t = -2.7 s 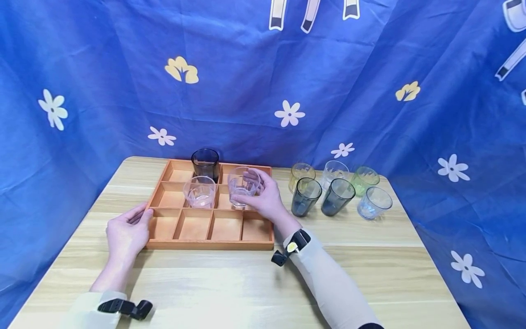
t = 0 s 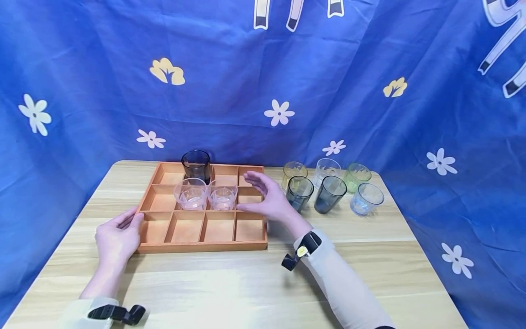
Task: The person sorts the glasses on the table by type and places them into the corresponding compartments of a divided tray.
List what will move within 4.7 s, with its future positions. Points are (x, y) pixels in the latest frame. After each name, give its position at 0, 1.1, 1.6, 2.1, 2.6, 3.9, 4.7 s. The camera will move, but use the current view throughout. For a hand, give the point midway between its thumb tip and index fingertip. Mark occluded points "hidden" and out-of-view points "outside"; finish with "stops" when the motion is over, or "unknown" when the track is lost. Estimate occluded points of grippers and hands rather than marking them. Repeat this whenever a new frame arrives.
tall dark gray glass: (298, 194) (298, 194) (298, 194) (299, 195) (298, 196) (277, 181) (254, 166)
right hand: (228, 190) (279, 183) (286, 184) (285, 188) (281, 190) (258, 175) (236, 160)

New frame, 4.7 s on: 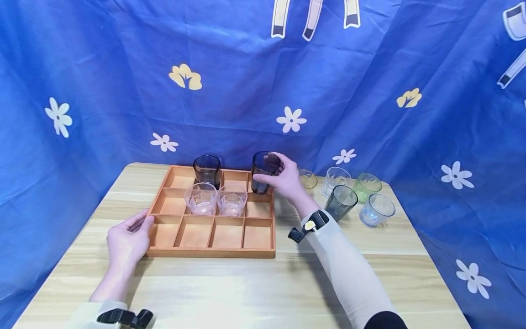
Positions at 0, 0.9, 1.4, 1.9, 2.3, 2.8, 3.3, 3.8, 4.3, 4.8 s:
tall dark gray glass: (265, 172) (243, 163) (236, 168) stops
right hand: (247, 165) (224, 157) (218, 163) (217, 168) (217, 169) (226, 165) (244, 165) (272, 166) (299, 171) (320, 179)

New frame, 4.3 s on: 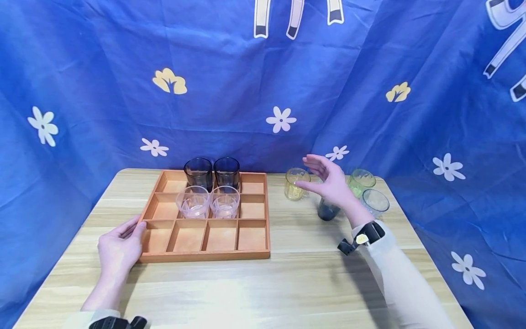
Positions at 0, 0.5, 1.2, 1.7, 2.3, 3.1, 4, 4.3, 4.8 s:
tall dark gray glass: (330, 207) (330, 207) (330, 207) (334, 201) (334, 200) (330, 194) (308, 178) (296, 173) (280, 170)
right hand: (290, 171) (312, 177) (327, 191) (324, 196) (316, 196) (313, 188) (291, 174) (279, 168) (262, 163)

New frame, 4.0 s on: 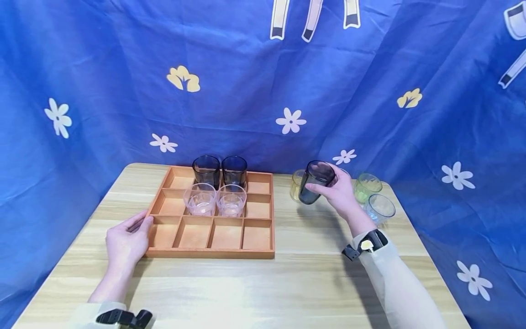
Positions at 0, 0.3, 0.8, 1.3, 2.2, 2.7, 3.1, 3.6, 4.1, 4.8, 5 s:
tall dark gray glass: (316, 181) (304, 175) (288, 171) (276, 168) (264, 172) (262, 175) stops
right hand: (298, 175) (287, 170) (270, 164) (259, 160) (246, 165) (243, 171) (242, 173) (242, 174) (257, 173) (297, 180) (313, 181)

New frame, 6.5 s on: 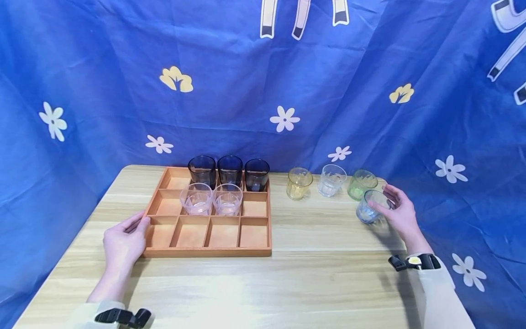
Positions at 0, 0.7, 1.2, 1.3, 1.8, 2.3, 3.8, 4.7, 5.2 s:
light blue translucent glass: (372, 207) (374, 206) (367, 205) (364, 206) (349, 202) (322, 201) (231, 210) (198, 221) (187, 225)
right hand: (367, 193) (361, 201) (356, 200) (354, 200) (336, 197) (308, 196) (214, 208) (179, 218) (165, 224)

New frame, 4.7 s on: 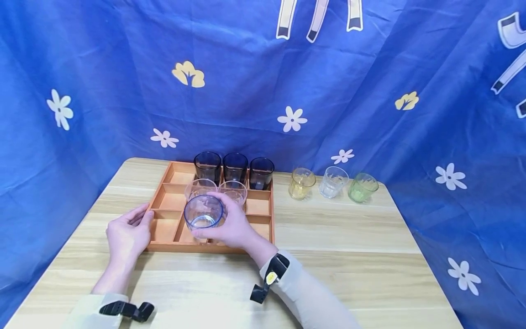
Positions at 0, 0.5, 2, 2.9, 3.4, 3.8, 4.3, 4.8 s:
light blue translucent glass: (204, 217) (192, 221) (191, 225) stops
right hand: (185, 213) (172, 219) (183, 222) (229, 216) (277, 200) (294, 193) (297, 186) (293, 182)

